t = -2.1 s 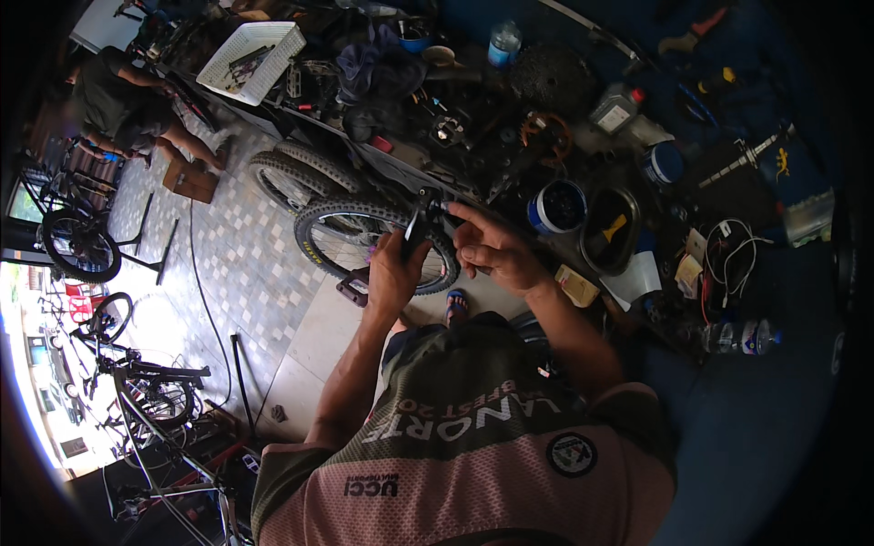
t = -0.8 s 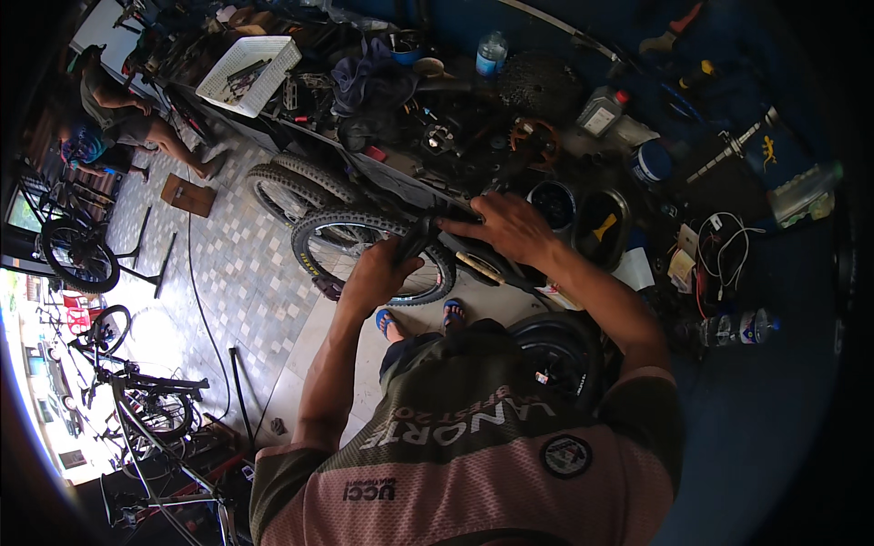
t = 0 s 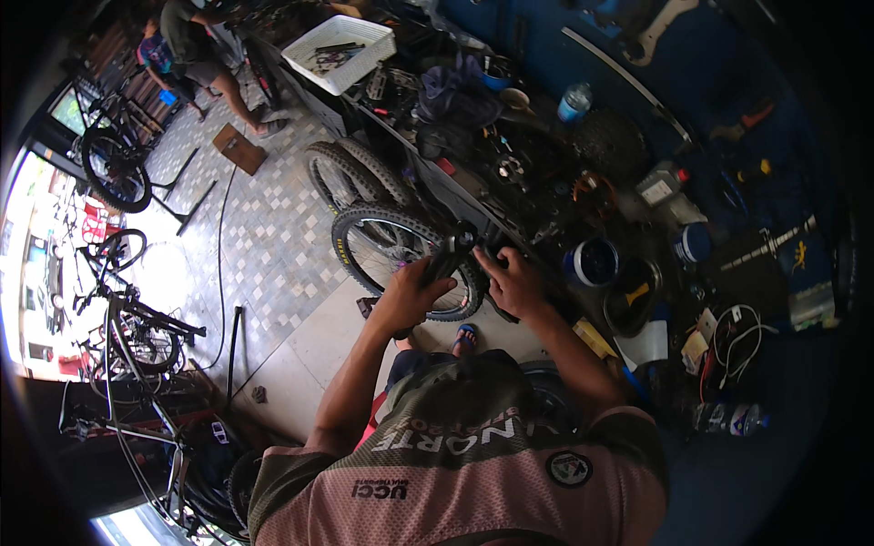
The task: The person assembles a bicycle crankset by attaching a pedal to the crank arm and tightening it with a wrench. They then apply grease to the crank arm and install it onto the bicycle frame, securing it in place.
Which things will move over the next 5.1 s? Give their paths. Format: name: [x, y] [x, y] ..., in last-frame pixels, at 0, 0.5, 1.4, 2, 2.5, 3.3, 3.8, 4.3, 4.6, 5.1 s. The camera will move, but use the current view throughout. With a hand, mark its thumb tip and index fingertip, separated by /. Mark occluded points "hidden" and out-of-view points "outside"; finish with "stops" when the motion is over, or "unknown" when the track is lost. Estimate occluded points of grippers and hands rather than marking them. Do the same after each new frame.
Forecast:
black crank arm with purple pedal: [437, 269] [341, 339] [206, 366] [140, 411] [112, 500] [161, 461] [168, 430] stops
black crank with chainring and purple pedal: [218, 431] [218, 431] [218, 431] [218, 431] [218, 431] [219, 442] [219, 449] [216, 460] stops
left hand: [451, 282]/[434, 273] [360, 345]/[356, 357] [216, 373]/[218, 370] [160, 418]/[164, 430] [195, 456]/[203, 456] [218, 436]/[212, 425] [216, 447]/[213, 441] [210, 447]/[213, 444] stops
right hand: [491, 280]/[479, 245] [448, 144]/[449, 138] [205, 376]/[205, 364] [137, 419]/[141, 419] unknown

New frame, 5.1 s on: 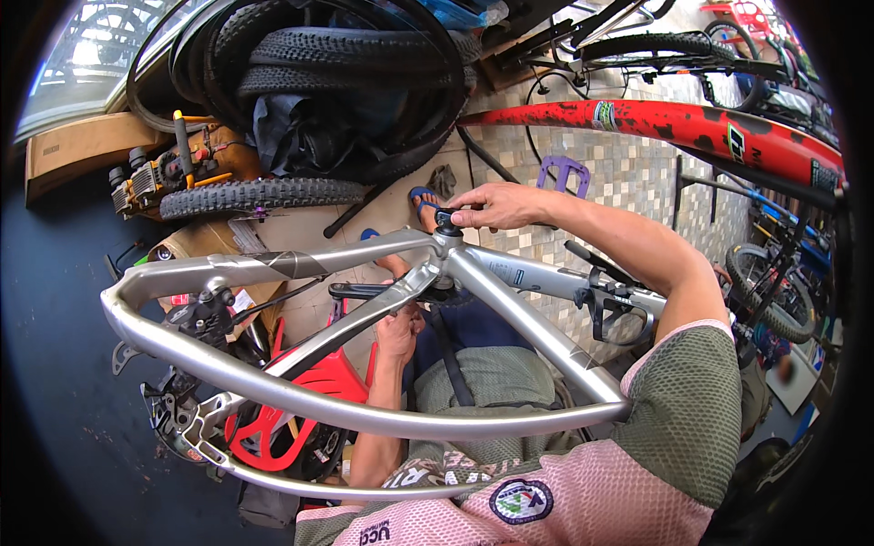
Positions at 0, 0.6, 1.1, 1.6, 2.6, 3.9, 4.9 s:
black crank arm with purple pedal: [500, 212] [497, 213] [535, 195] [507, 209] [501, 217] [501, 218] [474, 217]
black crank with chainring and purple pedal: [367, 291] [362, 302] [359, 297] [359, 297] [359, 297] [355, 299] [361, 329]
left hand: [409, 297]/[400, 285] [418, 305]/[417, 305] [444, 346]/[452, 319] [444, 296]/[417, 246] [360, 360]/[362, 337] [342, 342]/[327, 321] [352, 341]/[340, 332]
right hand: [451, 220]/[451, 215] [454, 233]/[444, 218] [451, 287]/[443, 265] [451, 221]/[433, 214] [458, 213]/[450, 209] [466, 210]/[456, 216] [458, 202]/[458, 202]

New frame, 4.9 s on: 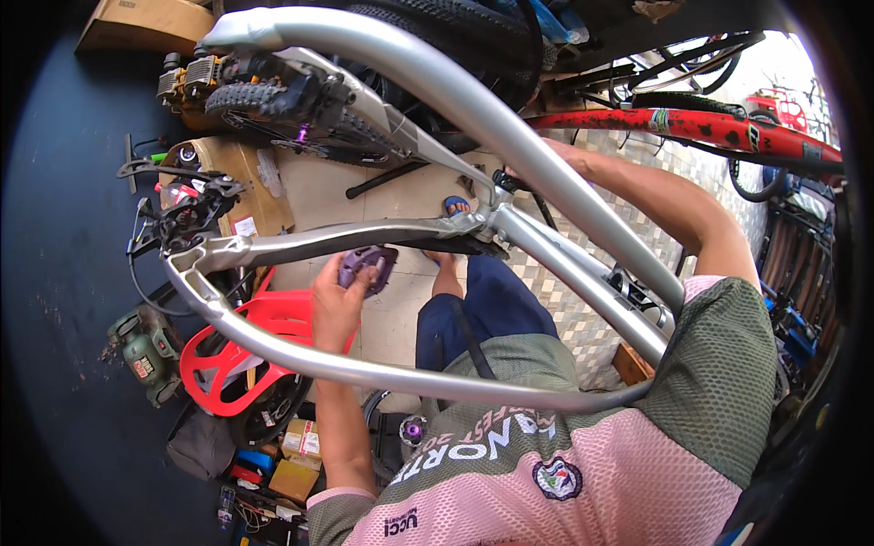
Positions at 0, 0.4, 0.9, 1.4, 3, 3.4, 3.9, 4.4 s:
black crank arm with purple pedal: [526, 186] [540, 189] [472, 109] [549, 189] [465, 98] [572, 196] [584, 196] hidden
black crank with chainring and purple pedal: [393, 253] [395, 252] [520, 298] [397, 253] [501, 273] [458, 250] [426, 223] [391, 212]
left hand: [374, 268]/[362, 258] [368, 268]/[361, 261] [530, 345]/[520, 330] [374, 273]/[368, 262] [520, 300]/[511, 290] [436, 245]/[430, 239] [400, 241]/[394, 234] [368, 226]/[354, 219]
right hand: [511, 172]/[509, 175] [506, 175]/[506, 179] [518, 172]/[508, 178] [532, 176]/[508, 178] [514, 177]/[521, 183] [518, 167]/[516, 174] [494, 91]/[486, 92] unknown

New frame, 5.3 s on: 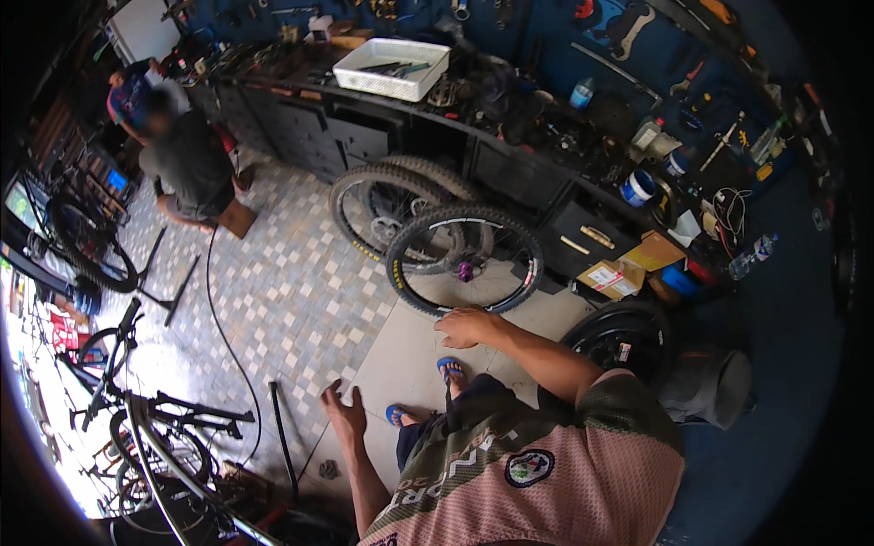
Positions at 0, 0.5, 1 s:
left hand: [353, 394]/[336, 386] [401, 334]/[389, 320] [452, 352]/[433, 348]
right hand: [446, 345]/[442, 331] [501, 196]/[499, 183] [493, 123]/[494, 106]

